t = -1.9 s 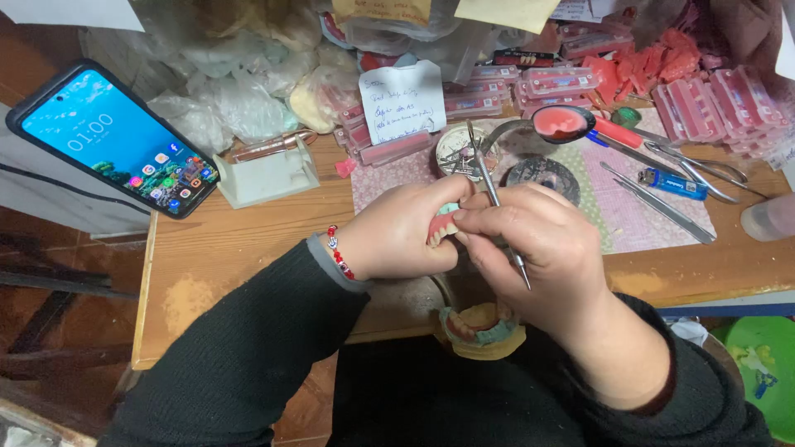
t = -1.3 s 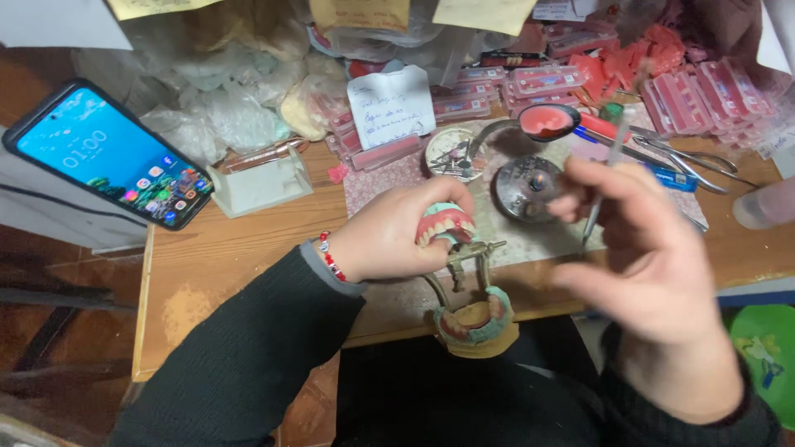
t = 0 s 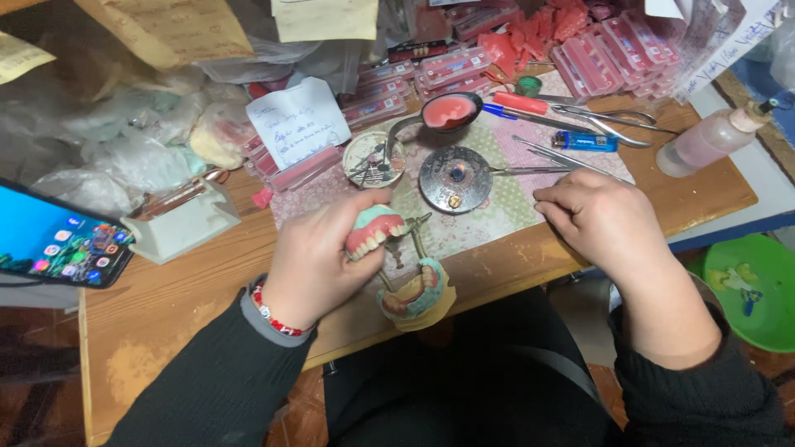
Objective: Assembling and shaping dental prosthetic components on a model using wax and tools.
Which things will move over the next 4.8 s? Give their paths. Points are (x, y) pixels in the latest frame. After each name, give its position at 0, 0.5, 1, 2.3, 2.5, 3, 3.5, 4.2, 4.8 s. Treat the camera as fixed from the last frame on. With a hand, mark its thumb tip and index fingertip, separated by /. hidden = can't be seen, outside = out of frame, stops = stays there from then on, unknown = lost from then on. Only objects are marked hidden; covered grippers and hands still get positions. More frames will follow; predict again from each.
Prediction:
dental articulator with upper and lower denture models: (401, 260) (400, 289) (394, 295) (397, 305) (396, 307) (394, 308) (394, 306) (392, 301) (389, 299)
left hand: (378, 246)/(383, 197) (404, 265)/(395, 224) (397, 276)/(395, 233) (393, 294)/(402, 249) (393, 297)/(401, 251) (390, 294)/(397, 250) (385, 286)/(397, 250) (391, 292)/(400, 249) (383, 282)/(399, 246)
right hand: (542, 208)/(540, 199) (488, 238)/(491, 236) (422, 296)/(427, 302) (427, 305)/(434, 290) (423, 307)/(425, 300) (425, 301)/(422, 296) (425, 301)/(422, 296) (422, 300)/(422, 296) (419, 295)/(424, 288)

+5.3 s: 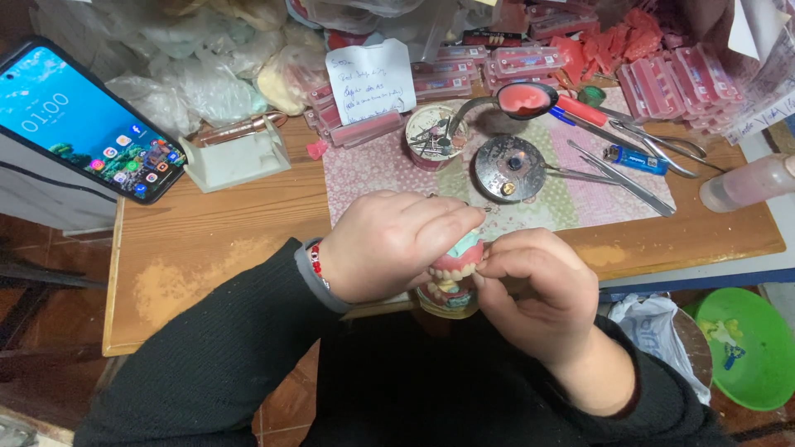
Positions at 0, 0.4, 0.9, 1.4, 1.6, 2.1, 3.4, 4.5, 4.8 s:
left hand: (448, 258)/(477, 217) (447, 263)/(476, 217) (445, 260)/(476, 216) (434, 256)/(474, 210) (441, 258)/(472, 210) (437, 251)/(468, 206) (449, 255)/(473, 202) (435, 290)/(476, 225) (435, 290)/(479, 226)
right hand: (478, 271)/(489, 264) (478, 272)/(487, 266) (478, 269)/(489, 262) (485, 274)/(482, 253) (483, 272)/(476, 249) (485, 265)/(477, 241) (468, 264)/(483, 217) (471, 269)/(475, 243) (471, 269)/(475, 246)

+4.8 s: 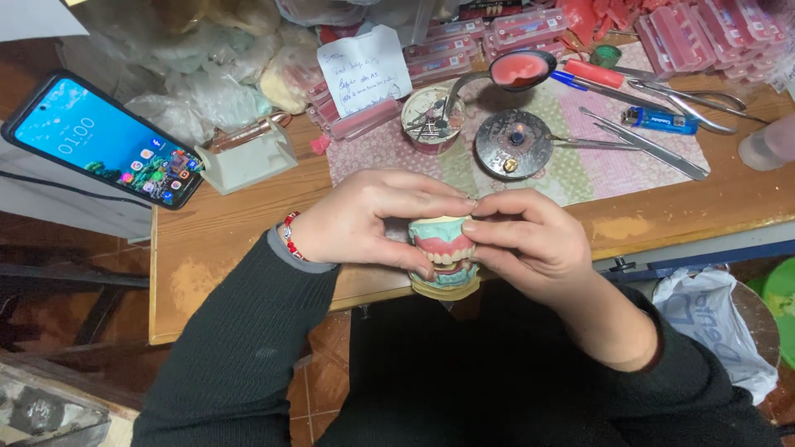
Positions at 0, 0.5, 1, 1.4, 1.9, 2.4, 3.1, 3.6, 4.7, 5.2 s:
dental articulator with upper and lower denture models: (443, 256) (443, 258) (443, 257) (446, 253) (445, 253) (444, 254) (450, 237) (448, 232) stops
left hand: (428, 276)/(467, 208) (430, 275)/(465, 212) (430, 276)/(465, 210) (433, 272)/(464, 205) (433, 274)/(464, 207) (433, 274)/(465, 207) (440, 236)/(462, 172) (456, 216)/(463, 166) (449, 210)/(461, 170) (449, 208)/(458, 162)
right hand: (472, 253)/(471, 229) (473, 251)/(472, 227) (472, 249)/(471, 227) (474, 245)/(470, 222) (469, 258)/(471, 223) (462, 255)/(473, 224) (478, 215)/(483, 199) (477, 206)/(481, 194) (474, 214)/(477, 198) (535, 184)/(542, 180)

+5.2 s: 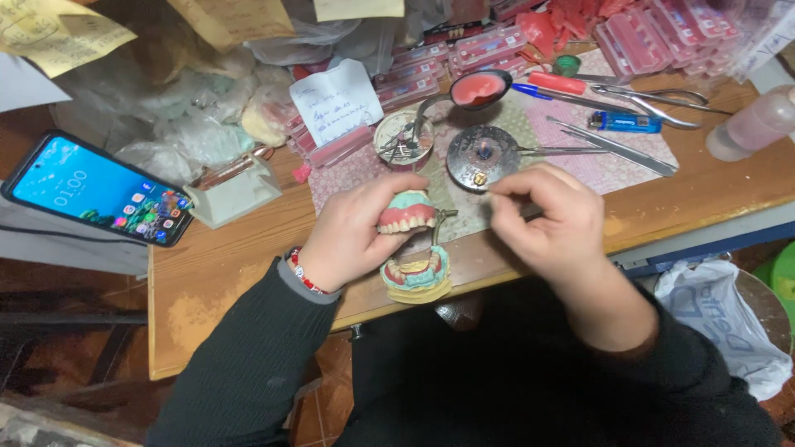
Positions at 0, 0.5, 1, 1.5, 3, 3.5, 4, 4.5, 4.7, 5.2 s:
dental articulator with upper and lower denture models: (414, 247) (411, 245) (402, 252) (401, 248) (394, 249) (392, 248) stops
double-ended metal wax spatula: (563, 151) (563, 151) (579, 144) (576, 152) (563, 156) stops
left hand: (417, 226)/(420, 183) (410, 227)/(414, 185) (427, 212)/(443, 200) (433, 210)/(452, 202) (430, 208)/(445, 210) (429, 211)/(443, 216) stops
right hand: (497, 196)/(502, 192) (581, 168)/(578, 165) (597, 168)/(574, 156) (556, 147)/(541, 135) (581, 143)/(552, 147) stops

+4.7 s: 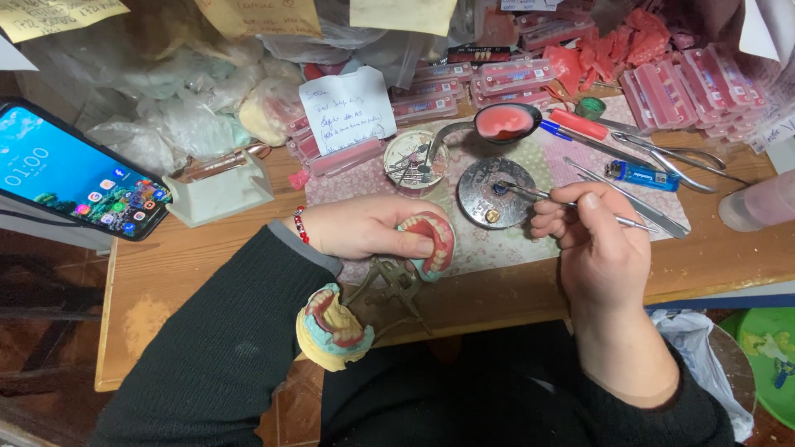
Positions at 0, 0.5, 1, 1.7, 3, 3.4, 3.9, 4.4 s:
dental articulator with upper and lower denture models: (383, 282) (382, 281) (382, 283) (382, 284) (374, 292) (371, 292) (368, 295) (364, 295)
double-ended metal wax spatula: (575, 206) (576, 207) (578, 208) (579, 207) (537, 277) (524, 275) (519, 273) (515, 274)
left hand: (432, 252)/(443, 256) (430, 250)/(444, 254) (430, 253)/(440, 258) (431, 252)/(441, 260) (429, 264)/(437, 271) (425, 260)/(437, 268) (424, 263)/(439, 268) (421, 265)/(434, 271)
right hand: (592, 197)/(564, 194) (591, 197)/(564, 194) (594, 198)/(566, 195) (596, 199)/(566, 195) (503, 274)/(522, 268) (488, 273)/(509, 266) stops

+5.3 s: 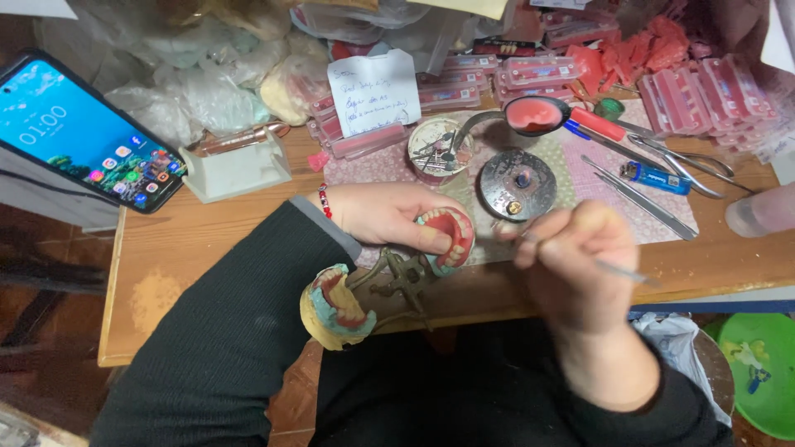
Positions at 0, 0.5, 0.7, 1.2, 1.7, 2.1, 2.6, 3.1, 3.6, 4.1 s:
double-ended metal wax spatula: (578, 256) (640, 157) (639, 157) (601, 203) (600, 206) (541, 270) (536, 269) (533, 271) (555, 267) (660, 145)
right hand: (548, 243)/(566, 251) (591, 142)/(607, 139) (598, 145)/(613, 143) (572, 188)/(584, 192) (574, 189)/(590, 190) (515, 265)/(529, 267) (508, 263)/(526, 265) (508, 262)/(526, 266) (528, 256)/(546, 261) (609, 129)/(624, 128)

